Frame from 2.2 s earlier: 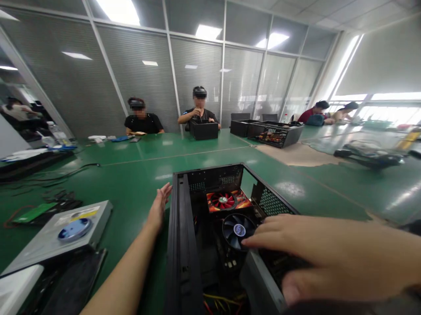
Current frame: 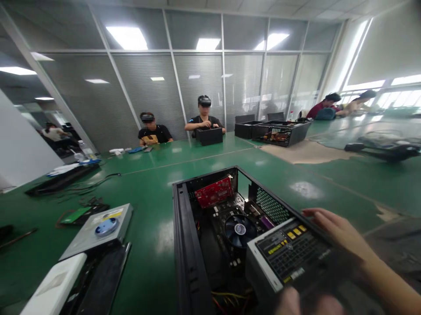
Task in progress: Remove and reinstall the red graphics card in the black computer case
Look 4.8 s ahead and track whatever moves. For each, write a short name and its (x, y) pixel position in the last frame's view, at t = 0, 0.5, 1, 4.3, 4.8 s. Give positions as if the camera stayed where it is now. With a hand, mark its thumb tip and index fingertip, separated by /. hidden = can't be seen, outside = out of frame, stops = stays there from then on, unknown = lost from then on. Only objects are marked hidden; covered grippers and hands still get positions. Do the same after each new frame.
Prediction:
black computer case: (210, 136) (210, 136) (210, 136) (210, 136) (213, 170)
narrow red graphics card: hidden hidden (245, 142) (212, 194) (217, 192)
right hand: (316, 214)/(305, 215) (309, 241)/(307, 236) (307, 241)/(306, 236) (218, 192)/(217, 189) (301, 192)/(295, 183)

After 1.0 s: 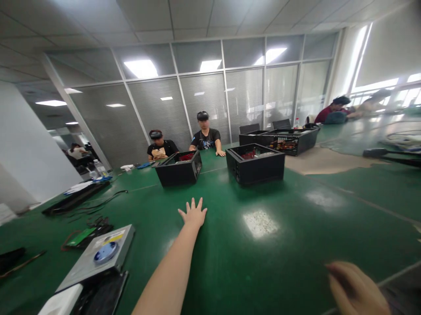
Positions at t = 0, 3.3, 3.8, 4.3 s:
black computer case: (255, 164) (255, 164) (241, 198) (223, 240)
narrow red graphics card: (249, 155) (215, 214) (219, 212) (219, 212)
right hand: (330, 276)/(329, 269) (221, 212)/(219, 208) (313, 216)/(307, 204) (317, 246)/(322, 237)

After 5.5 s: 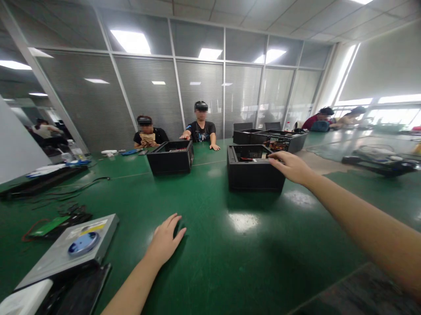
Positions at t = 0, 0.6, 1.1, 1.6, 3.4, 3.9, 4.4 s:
black computer case: (255, 169) (255, 174) (243, 249) (249, 262) (249, 260) (192, 180) (208, 142)
red graphics card with fan: hidden (246, 164) (246, 164) (219, 219) (174, 147) stops
left hand: (183, 229)/(181, 218) (185, 229)/(184, 218) (172, 220)/(169, 213) (171, 220)/(169, 213) outside (220, 201)/(227, 192) (195, 201)/(191, 196)
right hand: (271, 161)/(269, 159) (253, 164)/(260, 165) (282, 255)/(262, 226) (223, 238)/(211, 211) unknown

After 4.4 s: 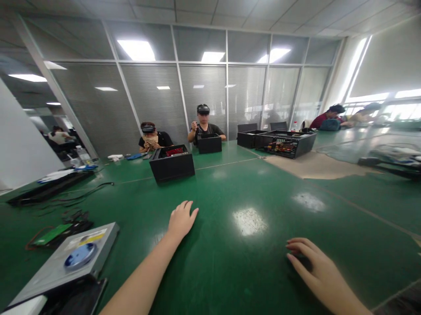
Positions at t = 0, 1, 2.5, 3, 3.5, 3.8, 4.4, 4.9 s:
black computer case: (210, 144) (331, 210) (245, 283) (254, 313) (248, 294) (209, 217) (167, 163) (167, 163)
narrow red graphics card: hidden (300, 182) (206, 213) (209, 223) (216, 222) (216, 222) hidden hidden
left hand: (196, 209)/(193, 203) (183, 259)/(187, 244) (157, 246)/(164, 233) outside/(181, 300) outside/(309, 309) (225, 237)/(235, 216) (201, 211)/(193, 202) (166, 238)/(162, 242)
right hand: (289, 255)/(287, 252) (304, 212)/(329, 225) (220, 204)/(215, 206) (218, 208)/(214, 206) (296, 208)/(296, 208) (287, 215)/(287, 212) stops

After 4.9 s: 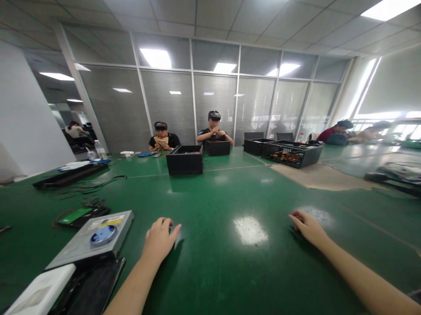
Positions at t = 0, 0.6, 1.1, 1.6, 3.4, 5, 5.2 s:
black computer case: (218, 148) (218, 148) (245, 169) (244, 170) (251, 264) (202, 199) (186, 168)
red graphics card with fan: (211, 151) (211, 151) (211, 151) (211, 151) (227, 200) (184, 158) (184, 158)
left hand: (179, 227)/(174, 231) (184, 233)/(180, 232) (188, 230)/(183, 230) (187, 229)/(182, 229) (189, 222)/(191, 216) (155, 213)/(151, 203) (163, 215)/(157, 204)
right hand: (291, 217)/(292, 220) (289, 219)/(290, 218) (248, 167)/(251, 160) (236, 176)/(245, 169) (233, 199)/(230, 193) (214, 238)/(217, 207) (186, 203)/(194, 193)

